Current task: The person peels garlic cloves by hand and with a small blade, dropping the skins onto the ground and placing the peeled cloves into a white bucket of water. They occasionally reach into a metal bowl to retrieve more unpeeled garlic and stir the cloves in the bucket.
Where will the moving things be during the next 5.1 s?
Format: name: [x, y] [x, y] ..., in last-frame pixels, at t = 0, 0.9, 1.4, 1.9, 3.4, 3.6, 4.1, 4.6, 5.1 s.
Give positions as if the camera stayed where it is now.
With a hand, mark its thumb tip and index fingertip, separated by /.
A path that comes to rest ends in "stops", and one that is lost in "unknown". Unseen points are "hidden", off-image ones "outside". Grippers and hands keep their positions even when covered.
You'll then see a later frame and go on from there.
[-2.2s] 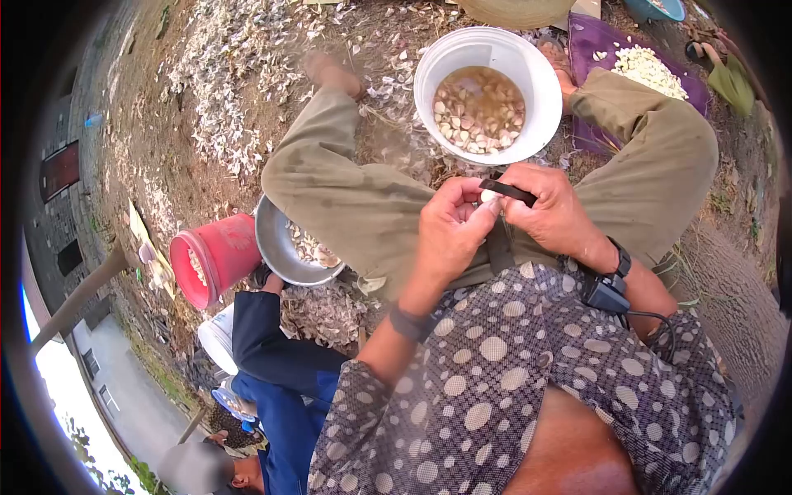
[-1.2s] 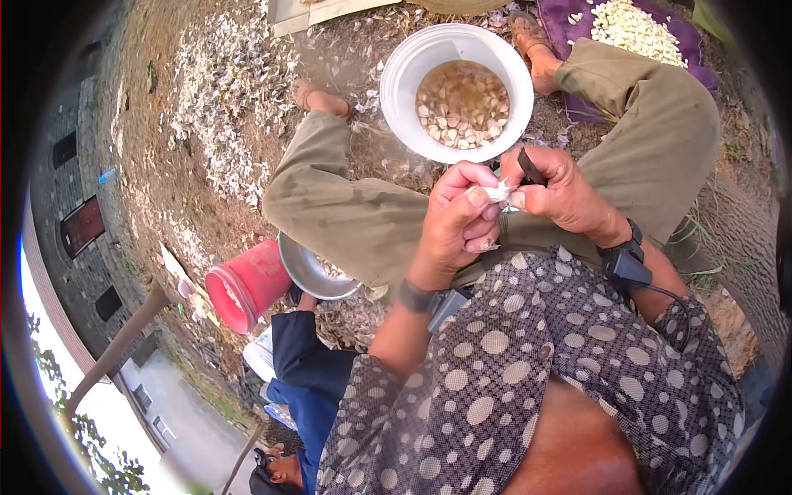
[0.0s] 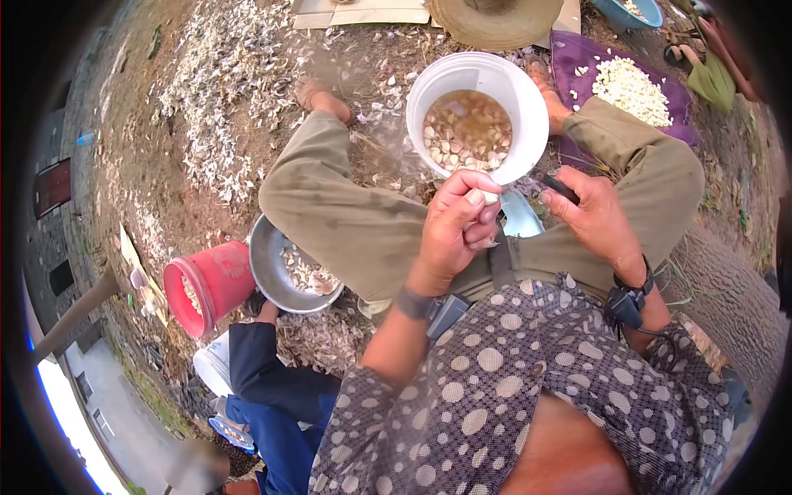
small black blade tool: [557, 187] [539, 224] [587, 181] [566, 187] [527, 173] [522, 168] [526, 191] [519, 211] [520, 204]
garlic clove: [489, 197] [526, 213] [535, 208] hidden [471, 210] [463, 218] [470, 216] [472, 213] [480, 219]
left hand: [477, 193]/[490, 187] [529, 207]/[525, 205] [533, 210]/[531, 201] [548, 215]/[557, 178] [484, 215]/[474, 196] [473, 217]/[462, 204] [462, 215]/[469, 201] [466, 213]/[473, 203] [472, 216]/[482, 208]
right hand: [551, 199]/[557, 191] [542, 227]/[547, 215] [566, 186]/[560, 189] [560, 213]/[554, 192] [515, 202]/[506, 196] [518, 194]/[496, 185] [514, 200]/[500, 180] [499, 224]/[495, 204] [502, 218]/[497, 204]

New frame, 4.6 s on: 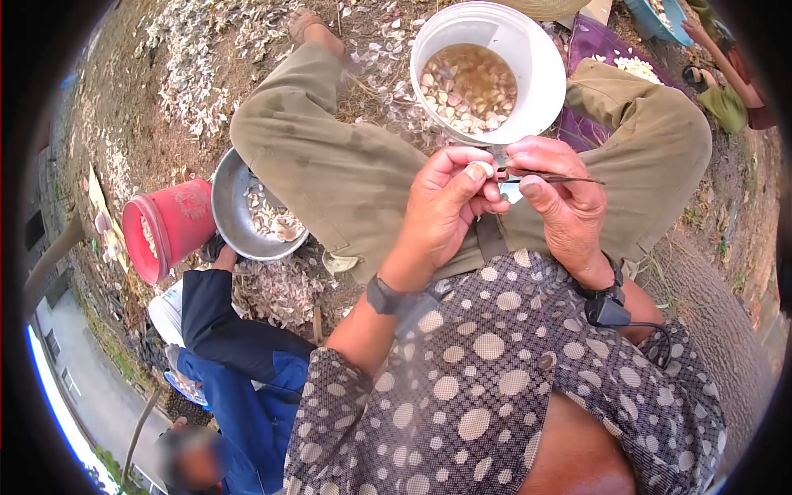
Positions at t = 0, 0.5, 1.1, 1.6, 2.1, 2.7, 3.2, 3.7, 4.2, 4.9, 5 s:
small black blade tool: [548, 177] [550, 169] [570, 183] [554, 192] [557, 181] [545, 174] [600, 143] [614, 168] [618, 162] [619, 133] [620, 125]
garlic clove: [484, 168] [494, 177] [492, 193] [495, 198] [498, 186] [491, 187] [503, 191] hidden hidden hidden hidden
left hand: [477, 166]/[487, 157] [485, 172]/[497, 166] [479, 181]/[496, 178] [482, 180]/[499, 189] [492, 184]/[502, 178] [502, 201]/[500, 176] [505, 198]/[524, 183] [697, 99]/[684, 68] [505, 39]/[496, 33] [456, 91]/[453, 83] [468, 107]/[463, 103]
right hand: [521, 188]/[520, 162] [525, 181]/[521, 164] [550, 200]/[540, 179] [529, 208]/[525, 185] [529, 189]/[528, 175] [521, 180]/[518, 169] [587, 140]/[580, 146] [609, 182]/[609, 189] [611, 160]/[602, 166] [617, 126]/[603, 133] [618, 121]/[604, 128]

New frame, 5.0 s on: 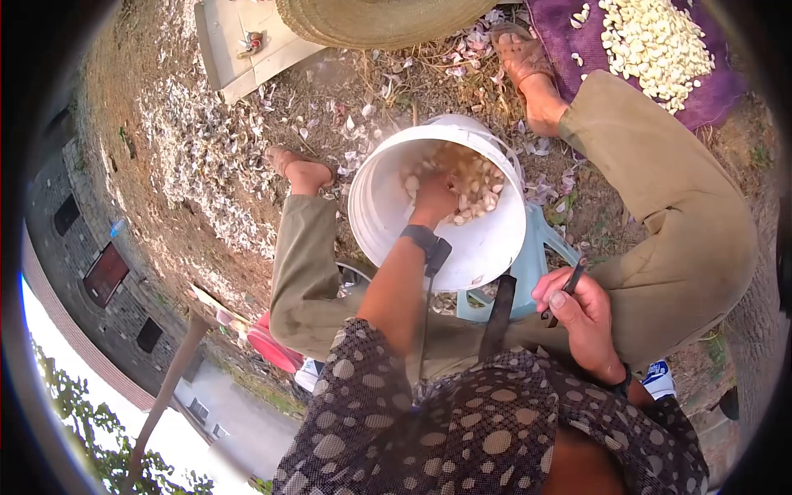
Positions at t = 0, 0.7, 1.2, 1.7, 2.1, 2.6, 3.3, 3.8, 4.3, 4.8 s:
small black blade tool: [569, 282] [546, 335] [493, 367] [482, 375] [475, 381] [476, 375] [494, 356] [488, 356] [492, 360] [487, 372]
garlic clove: hidden [424, 272] [444, 356] [454, 356] [451, 368] [467, 383] [464, 381] [453, 368] [473, 371] [476, 378]
left hand: [458, 188]/[454, 179] [423, 274]/[428, 256] [456, 362]/[439, 349] [465, 358]/[450, 357] [461, 365]/[445, 372] [476, 383]/[459, 386] [473, 381]/[460, 382] [458, 366]/[442, 366] [469, 374]/[468, 381] [466, 380]/[475, 372]
right hand: [557, 293]/[546, 294] [545, 337]/[531, 328] [489, 372]/[479, 352] [474, 378]/[468, 360] [466, 385]/[462, 367] [477, 374]/[473, 373] [500, 351]/[493, 352] [481, 366]/[482, 360] [489, 368]/[491, 362] [484, 380]/[493, 377]

